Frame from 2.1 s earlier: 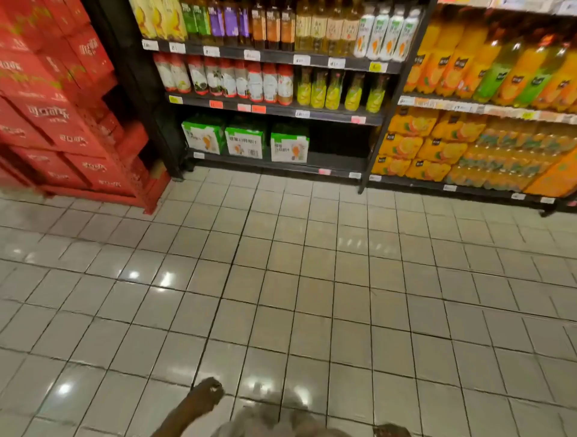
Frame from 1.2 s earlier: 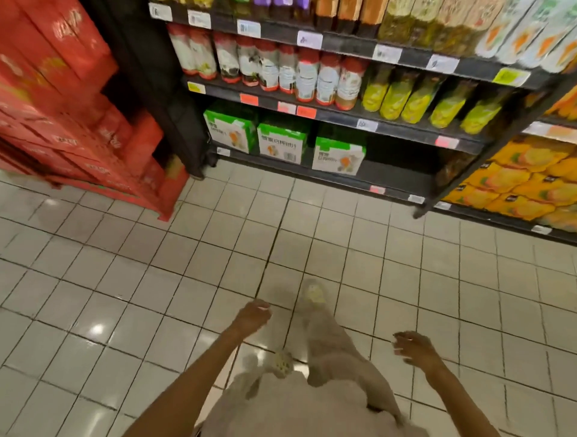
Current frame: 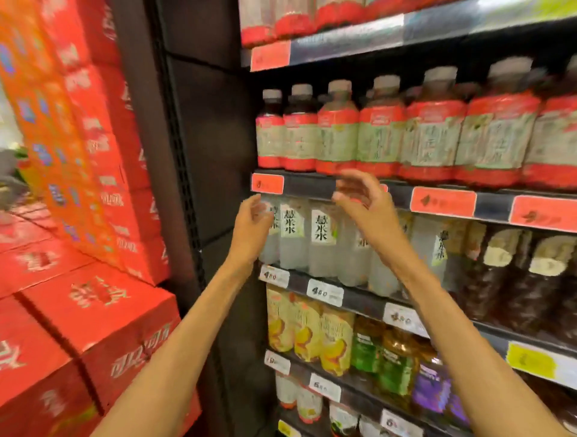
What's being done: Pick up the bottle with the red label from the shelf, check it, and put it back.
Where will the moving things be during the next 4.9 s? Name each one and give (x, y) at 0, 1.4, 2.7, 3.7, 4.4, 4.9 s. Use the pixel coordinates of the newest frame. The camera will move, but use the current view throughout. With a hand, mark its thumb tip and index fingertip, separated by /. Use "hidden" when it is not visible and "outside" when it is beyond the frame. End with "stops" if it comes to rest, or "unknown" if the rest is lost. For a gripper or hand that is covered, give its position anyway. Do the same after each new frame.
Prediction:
red-label bottle of dark red bean drink: (270, 133) (260, 128) (287, 216) (291, 213) (284, 214) (280, 215)
left hand: (268, 215)/(261, 201) (271, 157)/(254, 146) (268, 234)/(292, 226) (270, 223)/(311, 229) unknown
right hand: (334, 200)/(336, 178) (251, 96)/(262, 80) (278, 151)/(273, 162) (288, 151)/(273, 155) unknown

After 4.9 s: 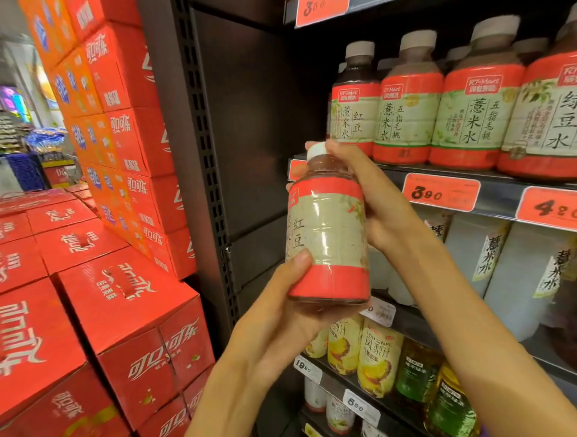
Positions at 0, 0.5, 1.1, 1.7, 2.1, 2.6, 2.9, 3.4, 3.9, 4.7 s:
red-label bottle of dark red bean drink: (327, 228) (323, 225) (331, 214) (295, 120) (291, 113) (304, 110) (309, 110) (313, 107) stops
red-label bottle of dark red bean drink: (354, 103) (354, 103) (354, 103) (354, 103) (354, 103) (354, 103) (354, 103) (345, 100) (330, 86) (348, 188)
left hand: (323, 263)/(345, 240) (344, 283)/(317, 214) (354, 262)/(333, 215) (321, 169)/(273, 127) (314, 153)/(266, 118) (328, 146)/(276, 115) (325, 143)/(291, 122) (317, 145)/(294, 122) (350, 147)/(320, 114) (344, 220)/(367, 211)
right hand: (318, 146)/(302, 158) (328, 180)/(309, 149) (325, 136)/(310, 145) (286, 66)/(286, 58) (282, 53)/(291, 43) (298, 58)/(302, 39) (306, 59)/(316, 44) (345, 63)/(352, 52) (322, 58)/(340, 35) (344, 104)/(319, 134)

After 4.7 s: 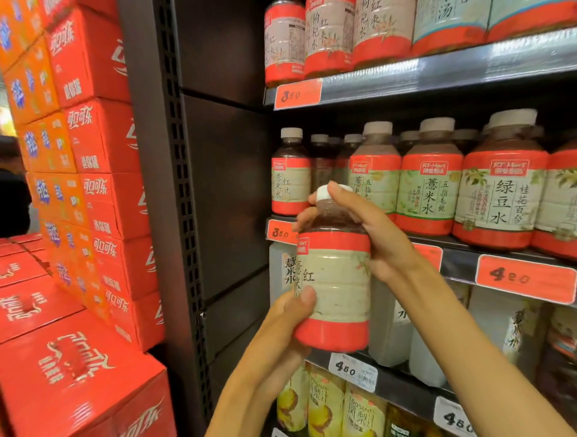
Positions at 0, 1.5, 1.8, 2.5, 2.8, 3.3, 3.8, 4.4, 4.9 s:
red-label bottle of dark red bean drink: (333, 273) hidden (323, 316) (342, 302) (334, 292) (340, 297) (345, 305) (320, 274) (324, 197)

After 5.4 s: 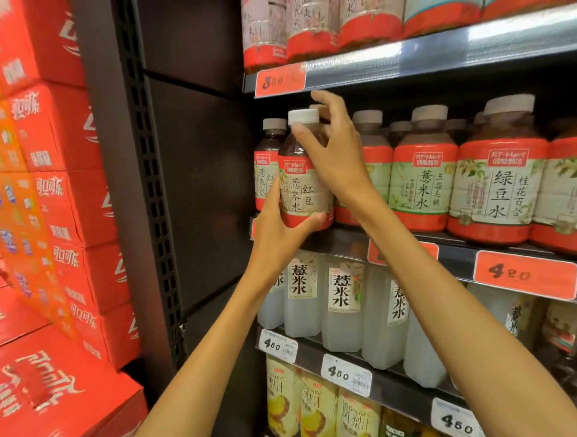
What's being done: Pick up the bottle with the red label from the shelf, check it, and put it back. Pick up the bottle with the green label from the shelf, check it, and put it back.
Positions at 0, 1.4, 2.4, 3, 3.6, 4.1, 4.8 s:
green-label bottle of pale barley drink: (371, 169) (354, 168) (369, 307) (380, 311) (398, 336) (377, 313) (393, 306)
left hand: (324, 214)/(288, 175) (367, 226)/(329, 176) (378, 345)/(364, 296) (347, 305)/(367, 292) (327, 306)/(418, 320) (374, 349)/(398, 301) (417, 375)/(352, 283)
right hand: (296, 127)/(311, 101) (335, 128)/(363, 102) (351, 198)/(333, 235) (370, 189)/(344, 223) unknown

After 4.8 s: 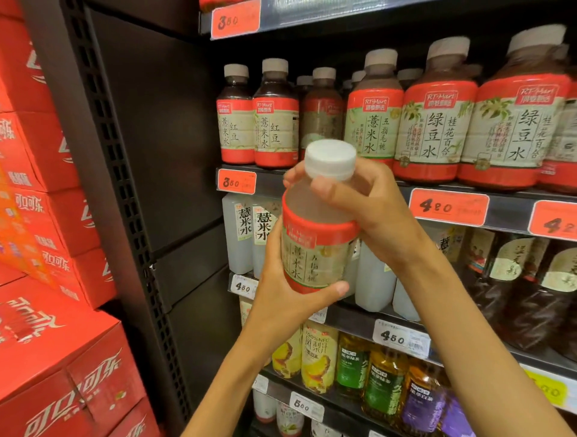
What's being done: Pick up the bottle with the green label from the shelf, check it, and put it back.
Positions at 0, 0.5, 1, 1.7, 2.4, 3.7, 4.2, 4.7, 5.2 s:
green-label bottle of pale barley drink: (320, 223) (307, 237) (305, 268) (319, 257) (330, 243) (311, 118) (318, 116) stops
left hand: (348, 288)/(302, 219) (329, 284)/(296, 218) (296, 303)/(319, 282) (315, 317)/(315, 261) (310, 285)/(345, 267) (336, 164)/(298, 130) (338, 156)/(292, 117) (333, 158)/(291, 120) (329, 156)/(309, 120)
right hand: (305, 187)/(296, 174) (296, 244)/(283, 200) (324, 176)/(294, 196) (339, 175)/(317, 187) (354, 148)/(310, 167) (309, 62)/(304, 49) (322, 59)/(325, 47) (353, 57)/(364, 45) (360, 61)/(378, 43)

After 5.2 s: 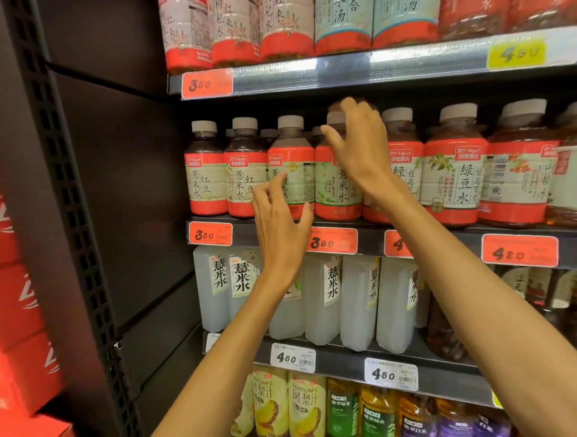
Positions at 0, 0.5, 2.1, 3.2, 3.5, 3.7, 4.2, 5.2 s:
green-label bottle of pale barley drink: (339, 169) (341, 167) (353, 305) (370, 324) (374, 329) (376, 323) (383, 312) (376, 324)
left hand: (306, 204)/(284, 172) (307, 210)/(286, 168) (317, 283)/(353, 271) unknown
right hand: (326, 123)/(339, 108) (325, 127)/(336, 108) (338, 202)/(311, 219) unknown

